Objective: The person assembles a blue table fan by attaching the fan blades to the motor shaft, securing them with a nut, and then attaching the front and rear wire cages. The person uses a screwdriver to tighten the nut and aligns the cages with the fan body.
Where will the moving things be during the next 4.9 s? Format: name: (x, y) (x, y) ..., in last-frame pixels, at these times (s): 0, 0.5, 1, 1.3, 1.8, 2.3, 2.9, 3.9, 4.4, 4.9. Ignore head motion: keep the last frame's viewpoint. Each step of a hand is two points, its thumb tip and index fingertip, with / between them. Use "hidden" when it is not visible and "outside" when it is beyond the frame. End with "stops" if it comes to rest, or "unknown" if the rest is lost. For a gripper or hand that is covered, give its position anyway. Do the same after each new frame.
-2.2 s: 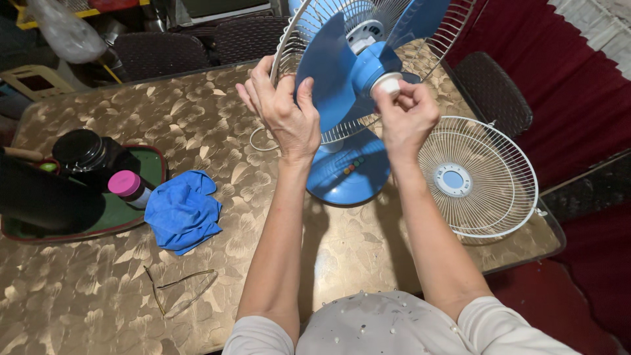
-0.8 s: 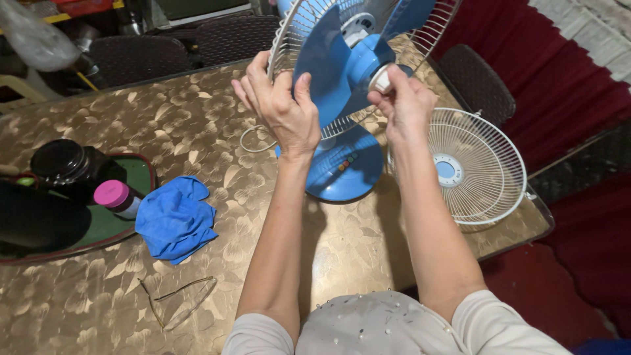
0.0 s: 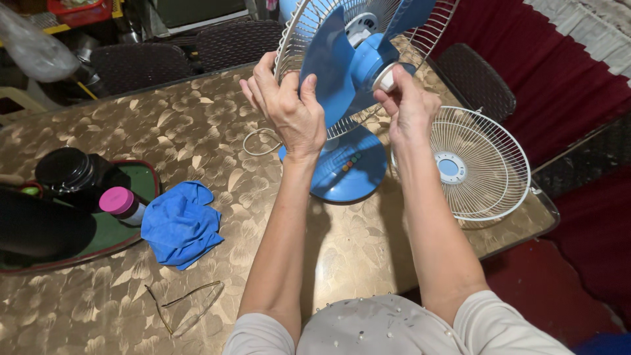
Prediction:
left hand: (314, 77)/(303, 75) (314, 75)/(303, 72) (312, 75)/(302, 73) (312, 74)/(300, 71) (312, 75)/(302, 75) (310, 79)/(298, 70) (317, 96)/(309, 56) (309, 99)/(315, 62) stops
right hand: (400, 68)/(392, 76) (380, 83)/(395, 72) (395, 59)/(387, 76) (378, 74)/(389, 71) (395, 61)/(397, 70) (399, 65)/(381, 80) (390, 70)/(395, 71) (381, 80)/(391, 69) (383, 77)/(391, 65) (380, 85)/(390, 73)

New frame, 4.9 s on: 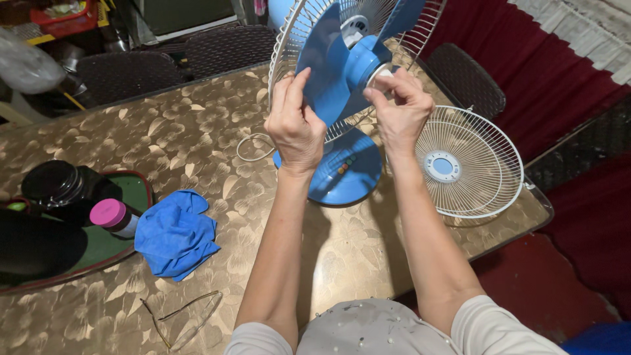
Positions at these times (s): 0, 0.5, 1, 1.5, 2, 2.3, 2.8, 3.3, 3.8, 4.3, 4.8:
left hand: (301, 106)/(305, 68) (302, 107)/(306, 70) (299, 104)/(304, 68) (298, 103)/(303, 68) (298, 100)/(296, 57) stops
right hand: (376, 87)/(385, 75) (375, 86)/(386, 71) (375, 84)/(382, 78) (375, 82)/(388, 67) (382, 81)/(394, 66) (380, 82)/(385, 74) (396, 68)/(384, 77) (390, 70)/(385, 74) (389, 71)/(381, 78) (400, 68)/(392, 71) (386, 70)/(383, 77)

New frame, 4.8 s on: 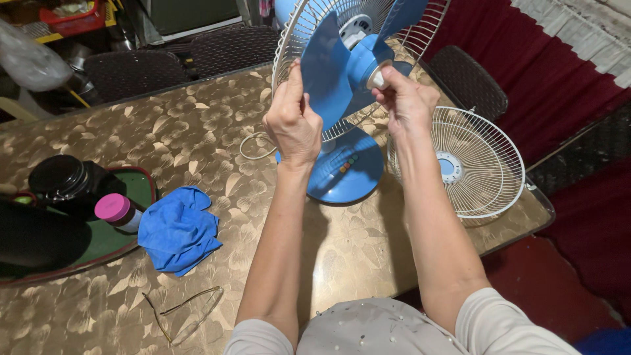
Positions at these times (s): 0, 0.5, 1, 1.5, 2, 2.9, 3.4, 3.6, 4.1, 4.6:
white wire front fan cage with blue logo badge: (454, 165) (454, 165) (454, 165) (468, 161) (469, 158) (523, 141) (493, 133) (491, 108) (447, 114) (427, 69)
left hand: (302, 97)/(296, 56) (301, 98)/(296, 57) (303, 98)/(294, 58) (389, 140)/(399, 117) (442, 196)/(438, 175) (457, 163)/(419, 118) (432, 165)/(412, 128) (396, 149)/(393, 142) (321, 131)/(335, 143) (298, 86)/(313, 94)
right hand: (386, 69)/(383, 76) (380, 72)/(381, 77) (384, 75)/(382, 82) (435, 196)/(428, 171) (459, 201)/(455, 199) (605, 126)/(598, 105) (585, 120)/(579, 102) (590, 111)/(584, 102) (561, 53)/(533, 41) outside

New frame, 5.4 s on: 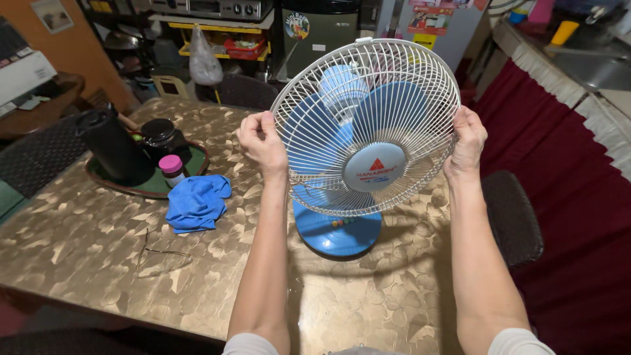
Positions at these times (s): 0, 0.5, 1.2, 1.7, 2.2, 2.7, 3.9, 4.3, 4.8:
white wire front fan cage with blue logo badge: (369, 131) (369, 129) (367, 127) (366, 127) (370, 124) (371, 125) (363, 125) (358, 123) (355, 121)
left hand: (268, 110)/(270, 117) (274, 102)/(275, 111) (273, 103)/(274, 111) (269, 107)/(261, 97) (269, 133)/(265, 121) (269, 130)/(270, 128) (264, 130)/(263, 129) (422, 100)/(450, 60) (418, 125)/(435, 96)
right hand: (464, 109)/(452, 106) (463, 114)/(451, 110) (460, 117)/(451, 112) (460, 118)/(453, 111) (464, 111)/(452, 109) (466, 117)/(460, 113) (456, 121)/(451, 114) (454, 121)/(450, 114) (450, 120)/(445, 116)

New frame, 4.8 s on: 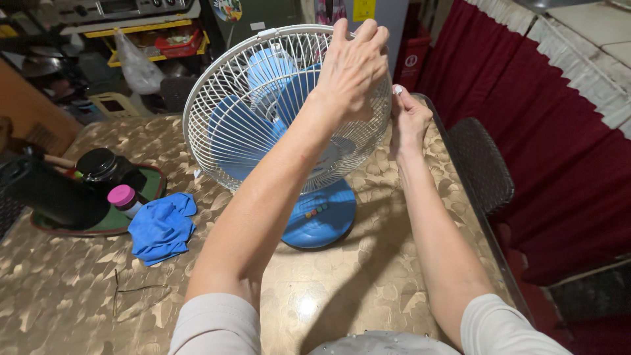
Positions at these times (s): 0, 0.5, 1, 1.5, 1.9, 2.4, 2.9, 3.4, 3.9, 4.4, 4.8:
white wire front fan cage with blue logo badge: (291, 114) (290, 113) (291, 114) (291, 111) (296, 113) (286, 127) (294, 127) (303, 114) (301, 116) (289, 120) (293, 119)
left hand: (359, 107)/(368, 70) (356, 101)/(365, 78) (369, 101)/(373, 82) (377, 113)/(377, 77) (376, 100)/(379, 74) (330, 88)/(346, 20) (165, 154)/(153, 129) (189, 166)/(204, 157) (183, 168)/(215, 163) (176, 168)/(198, 163) (189, 174)/(205, 164)
right hand: (394, 91)/(389, 87) (391, 92)/(384, 83) (366, 129)/(378, 88) (385, 113)/(383, 86) (378, 121)/(381, 86) (360, 82)/(367, 47) (234, 134)/(217, 91) (233, 165)/(180, 124) (240, 165)/(180, 133) (236, 173)/(185, 130) (229, 176)/(178, 128)

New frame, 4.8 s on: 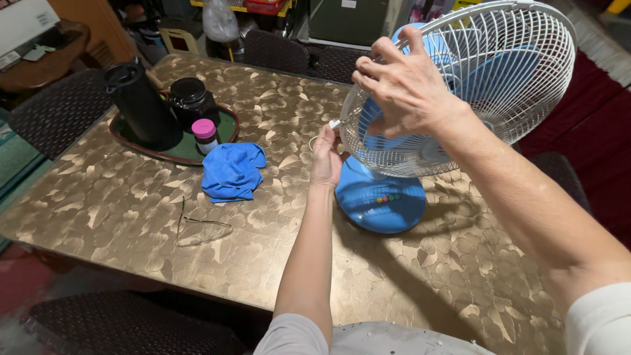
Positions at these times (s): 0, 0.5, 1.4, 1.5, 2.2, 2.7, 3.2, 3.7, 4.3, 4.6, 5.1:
white wire front fan cage with blue logo badge: (455, 96) (447, 98) (455, 96) (455, 99) (451, 99) (440, 103) (442, 106) (444, 102) (463, 93) (463, 99) (463, 99)
left hand: (328, 122)/(341, 118) (337, 128)/(332, 116) (328, 119)/(333, 117) (329, 122)/(334, 119) (321, 119)/(330, 119) (319, 118)/(327, 119) (319, 120)/(326, 121) (319, 117)/(327, 118) (328, 110)/(332, 110) (328, 109)/(333, 109) (327, 103)/(333, 104)
right hand: (381, 133)/(359, 74) (554, 84)/(585, 72) (564, 89)/(542, 74) (565, 88)/(541, 75) (552, 106)/(544, 89) (402, 174)/(390, 170) (403, 157)/(395, 155) (404, 160)/(400, 155) (434, 128)/(415, 92) (413, 108)/(387, 39) (410, 45)/(399, 44)

